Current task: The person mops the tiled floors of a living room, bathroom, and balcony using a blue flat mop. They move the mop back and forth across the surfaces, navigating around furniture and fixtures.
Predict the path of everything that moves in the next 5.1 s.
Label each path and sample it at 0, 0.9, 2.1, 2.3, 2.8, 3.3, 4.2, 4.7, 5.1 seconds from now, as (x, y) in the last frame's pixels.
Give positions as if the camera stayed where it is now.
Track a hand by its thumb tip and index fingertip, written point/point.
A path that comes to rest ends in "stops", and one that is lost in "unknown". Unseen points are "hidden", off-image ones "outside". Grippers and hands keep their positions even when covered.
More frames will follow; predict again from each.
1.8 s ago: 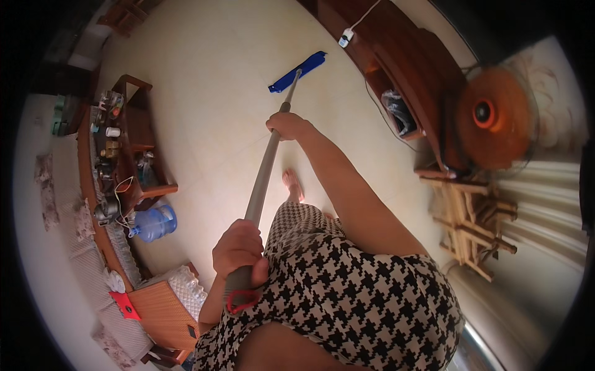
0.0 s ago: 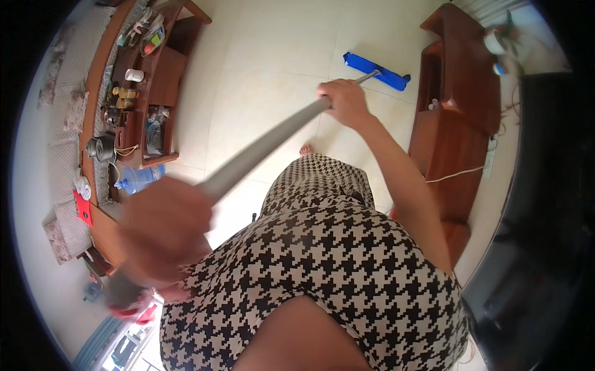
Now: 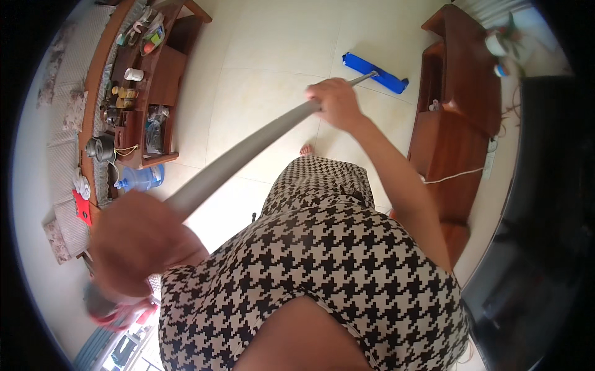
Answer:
blue flat mop with gray handle: (311, 107) (300, 105) (305, 70) (303, 103) (325, 81) (288, 97) (327, 86) (379, 100) (331, 101)
left hand: (159, 316)/(156, 289) (130, 331)/(119, 308) (226, 273)/(204, 242) (218, 320)/(197, 297) (205, 288)/(189, 251) (94, 338)/(81, 310) (118, 199)/(127, 191) (242, 130)/(237, 139) (125, 169)/(132, 177)
right hand: (312, 106)/(313, 100) (249, 167)/(240, 153) (297, 91)/(299, 84) (296, 127)/(300, 117) (304, 102)/(310, 93) (271, 118)/(278, 107) (312, 107)/(315, 95) (366, 116)/(370, 107) (312, 117)/(318, 103)

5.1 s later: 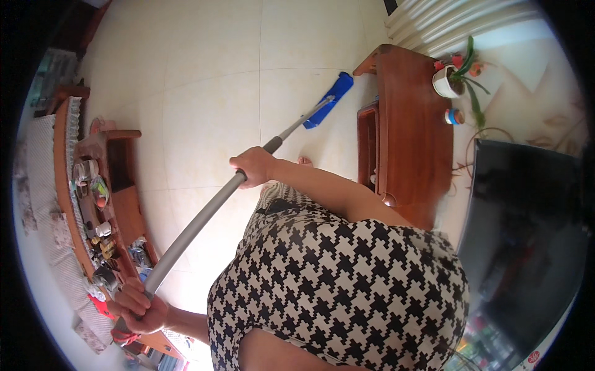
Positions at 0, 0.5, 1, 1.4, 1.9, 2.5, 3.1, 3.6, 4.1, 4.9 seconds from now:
blue flat mop with gray handle: (240, 177) (228, 134) (187, 196) (201, 202) (222, 160) (212, 172) (201, 188) (220, 165) (229, 158) (215, 159)
left hand: (122, 314)/(129, 313) (167, 306)/(153, 291) outside outside (219, 357)/(206, 353) (219, 362)/(209, 357) (213, 363)/(206, 359) (217, 350)/(206, 344) (210, 343)/(208, 332) (195, 341)/(205, 333)
right hand: (238, 185)/(238, 169) (227, 136)/(230, 126) (200, 183)/(200, 176) (217, 188)/(218, 182) (233, 151)/(232, 145) (225, 158)/(224, 154) (219, 172)/(217, 164) (229, 151)/(230, 148) (236, 150)/(239, 141) (235, 154)/(232, 150)

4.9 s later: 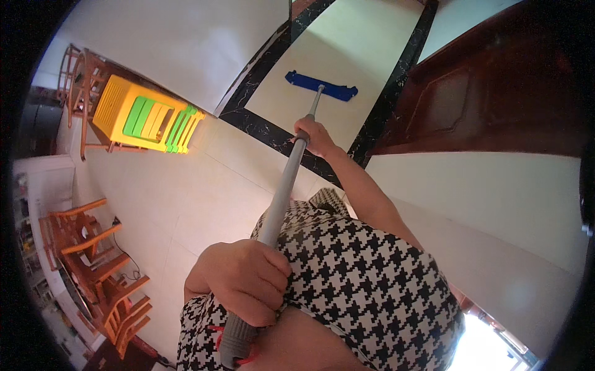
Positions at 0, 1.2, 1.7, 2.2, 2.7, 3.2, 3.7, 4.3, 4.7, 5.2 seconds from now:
blue flat mop with gray handle: (302, 138) (271, 137) (285, 140) (283, 134) (267, 131) (293, 135) (269, 166) (264, 153) (286, 140) (309, 146)
left hand: (259, 324)/(264, 315) (258, 348)/(257, 339) (268, 340)/(263, 331) outside/(258, 368) outside/(266, 359) (270, 330)/(231, 304) outside (242, 354)/(223, 345) (271, 305)/(261, 301) (275, 300)/(262, 276)
right hand: (298, 138)/(298, 133) (265, 143)/(265, 136) (272, 153)/(272, 138) (263, 151)/(259, 134) (249, 149)/(239, 139) (267, 148)/(263, 139) (252, 184)/(248, 168) (259, 157)/(257, 149) (285, 140)/(282, 133) (305, 146)/(305, 138)

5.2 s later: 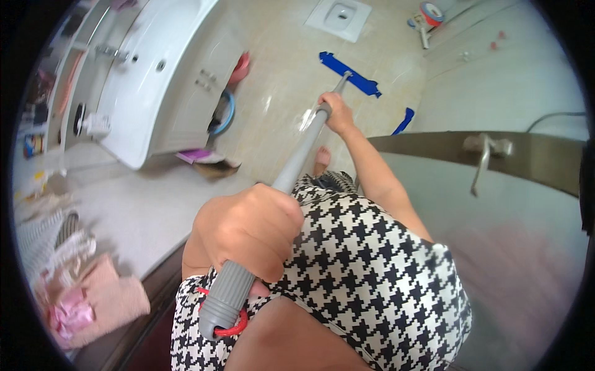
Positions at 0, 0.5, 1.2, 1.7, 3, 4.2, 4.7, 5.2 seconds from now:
blue flat mop with gray handle: (324, 111) (313, 102) (282, 135) (297, 134) (274, 130) (316, 139) (304, 141) (291, 153)
small white water tap: (464, 57) (464, 57) (464, 57) (446, 82) (397, 99) stops
left hand: (271, 296)/(260, 266) (272, 295)/(258, 268) (160, 320)/(157, 318) (135, 367)/(131, 360) (99, 343)/(94, 332) (150, 304)/(134, 291) (135, 324)/(122, 308) (143, 337)/(130, 317)
right hand: (322, 110)/(322, 101) (312, 103)/(312, 94) (291, 133)/(297, 123) (436, 81)/(444, 82) (295, 121)/(300, 116) (330, 134)/(332, 127) (316, 140)/(321, 132) (313, 145)/(315, 136)

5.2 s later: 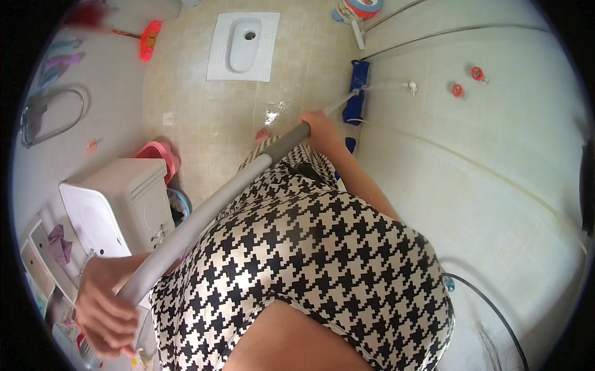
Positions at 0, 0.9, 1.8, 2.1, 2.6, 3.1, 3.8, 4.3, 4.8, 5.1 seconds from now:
blue flat mop with gray handle: (286, 144) (277, 158) (262, 165) (289, 143) (297, 153) (304, 150) (310, 135) (307, 143) (288, 111) (246, 111)
left hand: (133, 349)/(115, 328) (112, 336)/(107, 324) (112, 354)/(104, 342) (153, 261)/(139, 239) (258, 229)/(240, 215) (268, 213)/(244, 204) (270, 194)/(252, 189) (242, 234)/(219, 228) (235, 185)/(211, 175) (126, 282)/(120, 248)
right hand: (303, 133)/(306, 124) (302, 145)/(302, 138) (303, 140)/(304, 133) (311, 141)/(313, 128) (317, 138)/(318, 131) (321, 138)/(321, 132) (323, 124)/(321, 120) (328, 124)/(330, 121) (305, 102)/(309, 99) (280, 91)/(283, 87)

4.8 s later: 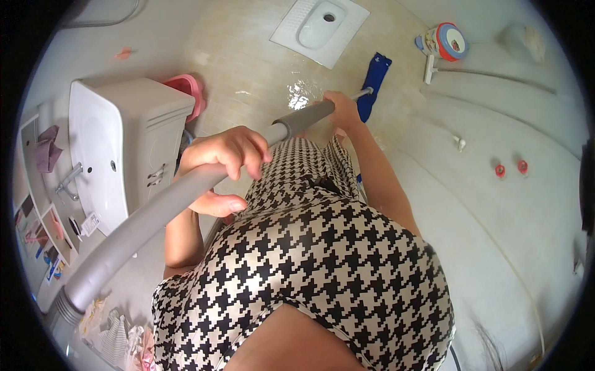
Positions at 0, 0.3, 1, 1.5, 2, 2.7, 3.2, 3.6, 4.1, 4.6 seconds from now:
blue flat mop with gray handle: (305, 118) (264, 118) (285, 115) (321, 105) (225, 165) (286, 133) (320, 131) (339, 133) (323, 139) (296, 135)
left hand: (254, 189)/(231, 179) (143, 278)/(138, 246) (278, 248)/(237, 211) (294, 217)/(266, 195) (139, 370)/(116, 329) (245, 236)/(224, 219) (268, 191)/(240, 182) (276, 224)/(248, 208) (256, 231)/(226, 219) (242, 204)/(208, 195)
right hand: (322, 108)/(326, 105) (297, 98)/(300, 94) (285, 107)/(286, 102) (325, 90)/(325, 89) (266, 143)/(262, 137) (301, 117)/(303, 112) (334, 116)/(346, 117) (355, 118)/(363, 115) (346, 131)/(349, 120) (316, 120)/(327, 119)

